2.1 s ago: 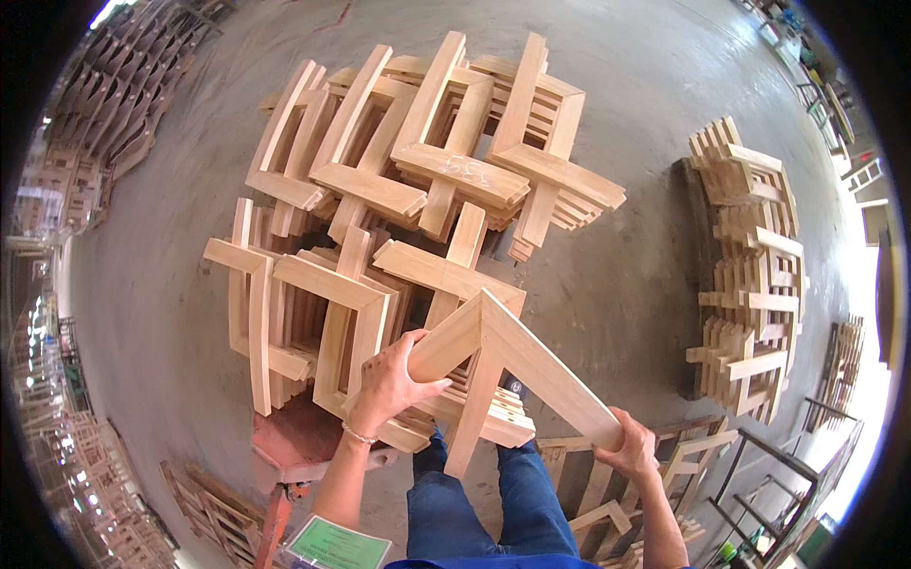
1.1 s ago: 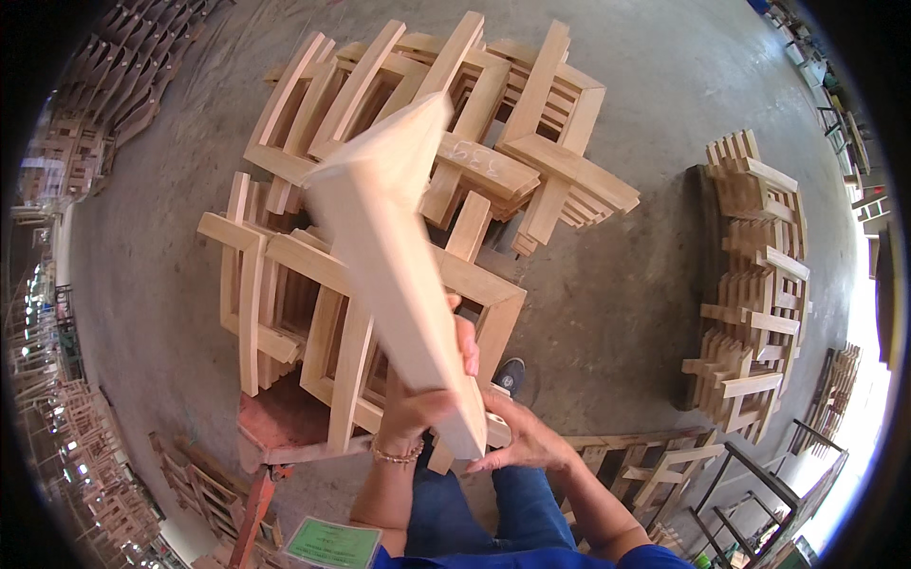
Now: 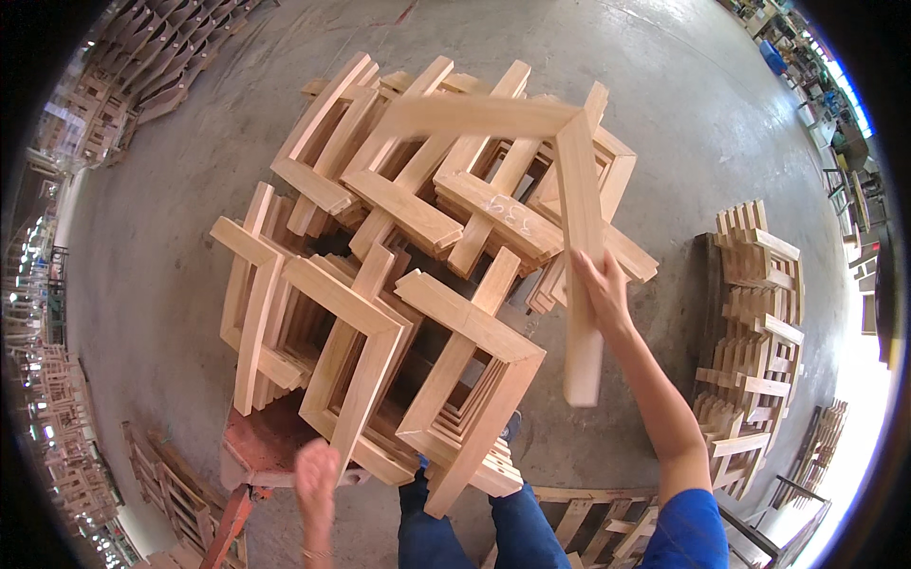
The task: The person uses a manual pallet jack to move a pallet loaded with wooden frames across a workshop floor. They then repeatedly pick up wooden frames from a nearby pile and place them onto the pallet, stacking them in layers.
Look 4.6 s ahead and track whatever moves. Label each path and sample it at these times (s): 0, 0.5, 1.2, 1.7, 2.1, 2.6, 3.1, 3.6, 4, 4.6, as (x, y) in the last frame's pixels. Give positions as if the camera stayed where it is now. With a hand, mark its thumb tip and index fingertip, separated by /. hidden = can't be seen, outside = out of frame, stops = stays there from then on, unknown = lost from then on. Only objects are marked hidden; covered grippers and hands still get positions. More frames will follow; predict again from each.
L-shaped wooden frame: (575, 171) (535, 142) (515, 155) (521, 167) stops
left hand: (330, 468)/(320, 452) (385, 555)/(382, 548) (386, 549)/(381, 535) (363, 532)/(359, 520) (347, 513)/(351, 499) (421, 554)/(423, 541) outside outside outside outside
right hand: (571, 254)/(575, 247) (509, 151)/(518, 159) (464, 215)/(502, 201) (524, 289)/(533, 281) (510, 541)/(510, 537) outside outside outside outside outside

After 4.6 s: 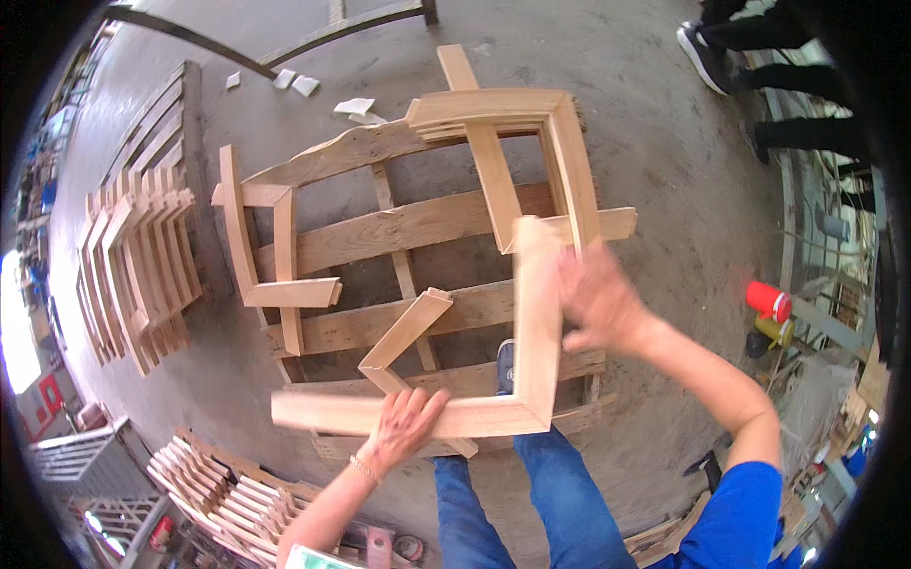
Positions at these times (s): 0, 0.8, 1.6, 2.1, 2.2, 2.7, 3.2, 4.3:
L-shaped wooden frame: (477, 417) (446, 551) outside outside outside (237, 552) (231, 545) (217, 522)
L-shaped wooden frame: (574, 159) (615, 276) (338, 528) (169, 456) (149, 445) (103, 491) (116, 477) (139, 463)
left hand: (430, 420)/(442, 397) outside outside outside outside outside (223, 557)/(231, 564) (213, 526)/(217, 536)
right hand: (564, 313)/(560, 277) (592, 309)/(599, 294) (347, 561)/(352, 540) (195, 497)/(204, 487) (167, 482)/(177, 475) (115, 510)/(115, 502) (127, 496)/(123, 486) (146, 481)/(144, 472)

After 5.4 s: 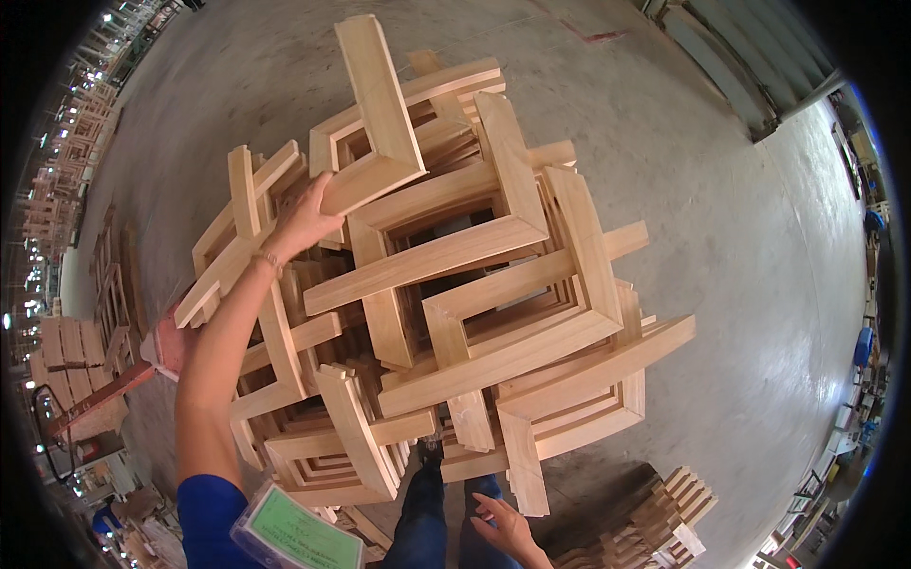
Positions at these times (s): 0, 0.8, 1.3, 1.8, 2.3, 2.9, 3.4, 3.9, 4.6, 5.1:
L-shaped wooden frame: (363, 178) (412, 126) (387, 154) (387, 154) (387, 154) hidden hidden hidden hidden hidden
left hand: (342, 216)/(331, 172) (401, 151)/(389, 113) (385, 191)/(352, 152) (485, 557)/(473, 538) outside outside outside outside outside (221, 565)/(225, 560)
right hand: (473, 521)/(476, 494) (484, 529)/(480, 508) (480, 546)/(478, 523) (510, 543)/(506, 532) (567, 532)/(567, 523) (378, 553)/(379, 545) (241, 511)/(243, 506) (171, 501)/(174, 498) (161, 508)/(162, 506) outside

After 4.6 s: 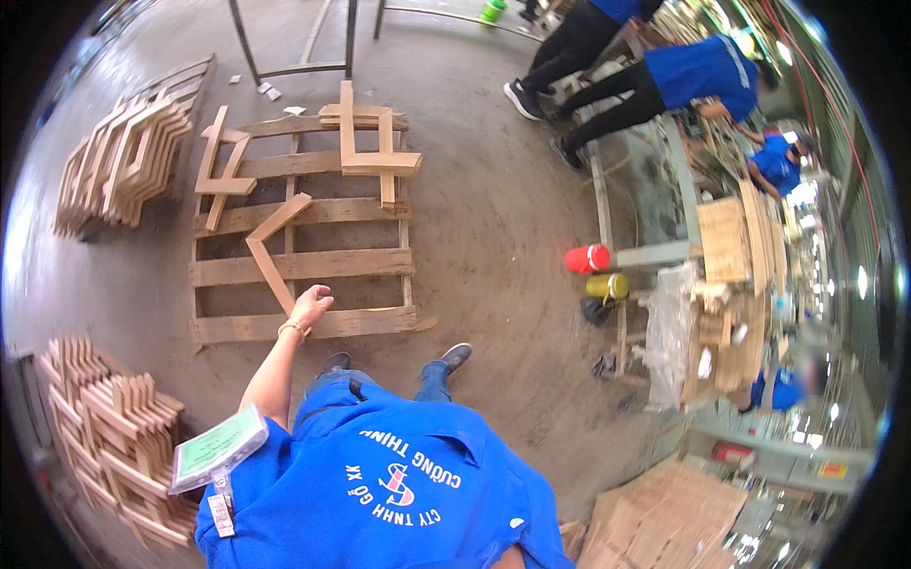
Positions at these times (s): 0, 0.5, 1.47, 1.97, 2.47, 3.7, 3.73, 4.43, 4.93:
L-shaped wooden frame: (347, 137) (347, 137) (347, 137) (341, 144) (341, 141) (440, 99) (440, 101) (389, 370) outside
L-shaped wooden frame: (386, 138) (386, 138) (386, 138) (378, 138) (378, 142) (470, 68) (472, 69) (414, 308) outside
L-shaped wooden frame: hidden hidden hidden (369, 170) hidden hidden hidden (397, 387) hidden
left hand: (330, 299)/(326, 288) (379, 370)/(371, 371) (380, 172)/(366, 193) (351, 171)/(352, 184) (348, 145)/(332, 158) (504, 123)/(483, 132) (503, 124)/(482, 134) (461, 370)/(450, 359) outside
right hand: (470, 485)/(467, 483) (621, 308)/(618, 311) (394, 147)/(401, 153) (376, 132)/(376, 140) (386, 126)/(378, 138) (437, 165)/(438, 172) (435, 169)/(436, 176) (373, 335)/(377, 336) outside

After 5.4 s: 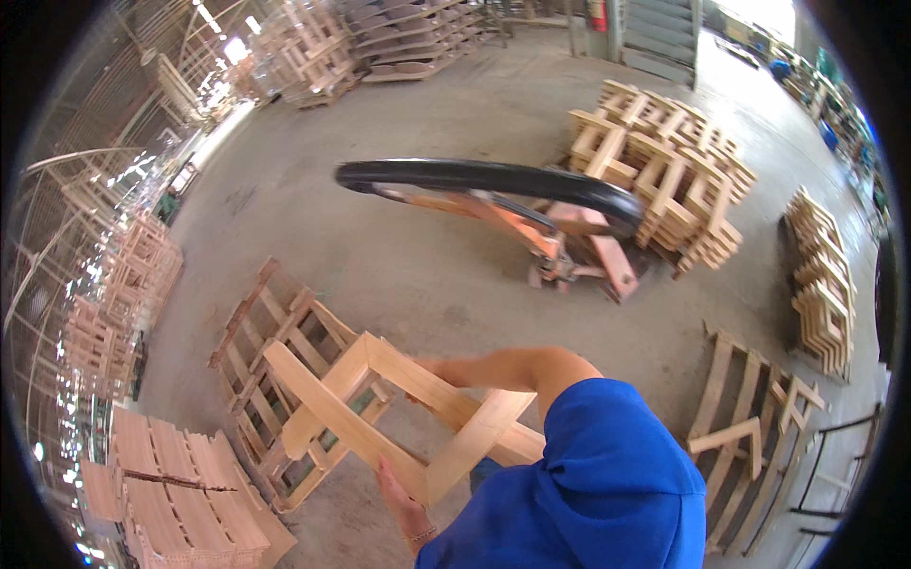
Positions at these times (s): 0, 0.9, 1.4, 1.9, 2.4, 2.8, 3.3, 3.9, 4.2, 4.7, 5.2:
L-shaped wooden frame: (367, 441) (306, 192) (310, 84) (321, 54) (391, 30) (483, 11) (553, 14) (614, 68) (617, 76) (617, 78) (618, 55)
L-shaped wooden frame: (416, 381) (367, 197) (409, 147) (470, 117) (522, 106) (529, 109) (542, 104) (532, 92) (531, 92) (534, 94) (547, 106)
L-shaped wooden frame: hidden (327, 215) (367, 145) (440, 98) (514, 84) (549, 90) (576, 98) (564, 105) (558, 106) (561, 106) (582, 111)
L-shaped wooden frame: hidden (363, 214) (389, 157) (450, 115) (494, 100) (523, 98) (548, 96) (547, 95) (544, 96) (548, 98) (562, 102)
left hand: (378, 459)/(383, 451) (307, 212)/(318, 221) (297, 118)/(308, 127) (310, 70)/(315, 79) (386, 40)/(390, 48) (477, 17)/(483, 25) (552, 20)/(557, 26) (609, 85)/(613, 90) (612, 94)/(615, 100) (614, 97)/(615, 102) (596, 77)/(600, 80)
right hand: (391, 378)/(393, 386) (360, 189)/(358, 195) (403, 132)/(397, 137) (474, 98)/(469, 101) (531, 90)/(529, 91) (544, 94)/(548, 98) (564, 97)/(569, 98) (546, 96)/(554, 99) (545, 100)/(551, 101) (551, 101)/(556, 104) (563, 107)/(566, 111)

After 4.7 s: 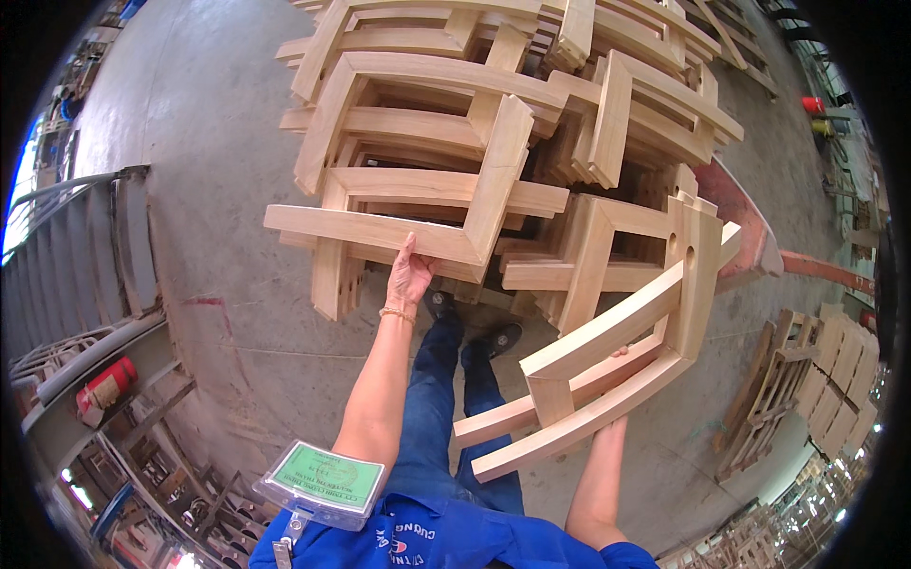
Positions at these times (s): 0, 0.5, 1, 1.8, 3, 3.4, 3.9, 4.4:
L-shaped wooden frame: (403, 235) (458, 239) stops
L-shaped wooden frame: (618, 403) (603, 363) (593, 350) (510, 185) (651, 102) (633, 99) stops
L-shaped wooden frame: (595, 339) (552, 290) (511, 280) (597, 370) (638, 381) (648, 354) (652, 181) (496, 128)
L-shaped wooden frame: (605, 374) (576, 344) (540, 339) (590, 411) (632, 405) (639, 385) (633, 280) (615, 246)
left hand: (411, 234)/(419, 227) (486, 303)/(474, 284) (586, 394)/(590, 348) (503, 252)/(505, 193) (659, 121)/(665, 96) (670, 338)/(683, 288) (595, 218)/(623, 168) (481, 230)/(458, 173)
right hand: (643, 358)/(633, 346) (620, 331)/(609, 320) (586, 337)/(568, 322) (641, 418)/(622, 396) (667, 412)/(648, 395) (674, 398)/(655, 379) (673, 298)/(645, 269) (667, 265)/(637, 240)

